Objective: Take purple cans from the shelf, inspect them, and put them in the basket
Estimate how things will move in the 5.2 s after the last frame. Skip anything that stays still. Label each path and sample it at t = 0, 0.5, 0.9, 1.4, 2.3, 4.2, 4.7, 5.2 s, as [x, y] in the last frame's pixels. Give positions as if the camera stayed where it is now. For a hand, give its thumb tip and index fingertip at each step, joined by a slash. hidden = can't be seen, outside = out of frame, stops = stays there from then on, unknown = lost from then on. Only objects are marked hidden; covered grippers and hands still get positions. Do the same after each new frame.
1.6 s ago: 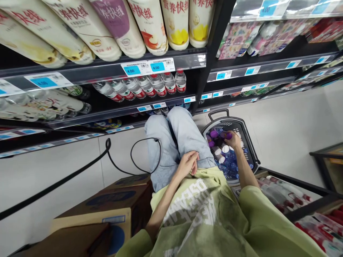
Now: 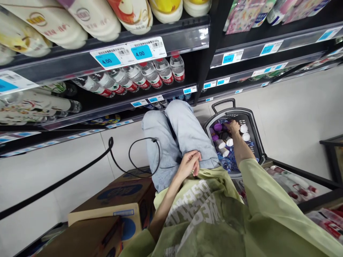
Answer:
purple can: [227, 125] [228, 126] [227, 126] [227, 128] hidden [224, 138] stops

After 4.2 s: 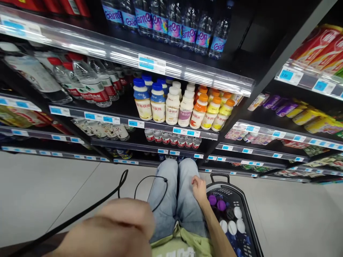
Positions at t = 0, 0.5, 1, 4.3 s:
right hand: [195, 183]/[191, 185] [196, 183]/[192, 185] [194, 186]/[191, 188] [273, 106]/[282, 101]

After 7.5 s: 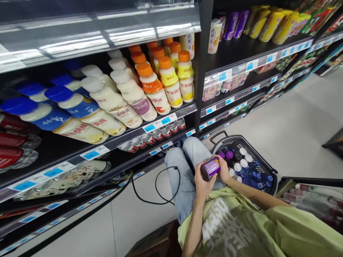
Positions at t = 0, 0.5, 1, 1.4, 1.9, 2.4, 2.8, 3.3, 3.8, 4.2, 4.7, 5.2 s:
left hand: [215, 173]/[204, 162] [212, 169]/[205, 159] [201, 166]/[204, 165] [208, 176]/[205, 166] [209, 175]/[206, 172] [217, 185]/[206, 166] [217, 185]/[206, 166] stops

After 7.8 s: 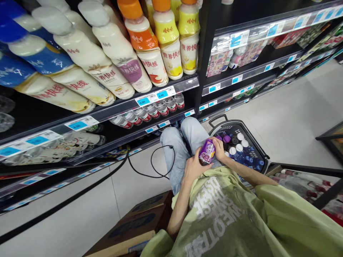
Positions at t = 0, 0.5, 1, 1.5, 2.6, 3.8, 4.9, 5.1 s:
left hand: [211, 164]/[202, 148] [211, 163]/[201, 152] [211, 162]/[201, 157] [210, 162]/[202, 152] [209, 161]/[201, 154] [208, 159]/[201, 150] [208, 159]/[200, 154] [208, 159]/[199, 155]

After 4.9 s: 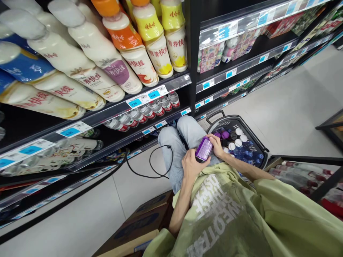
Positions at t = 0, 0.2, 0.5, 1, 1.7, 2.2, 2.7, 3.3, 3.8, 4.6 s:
left hand: [206, 156]/[198, 152] [206, 157]/[197, 153] [207, 157]/[198, 153] [207, 158]/[198, 153] [207, 158]/[197, 153] [206, 158]/[197, 153] [203, 156]/[198, 156] [200, 153]/[199, 149] [205, 157]/[204, 149] [207, 157]/[199, 152]

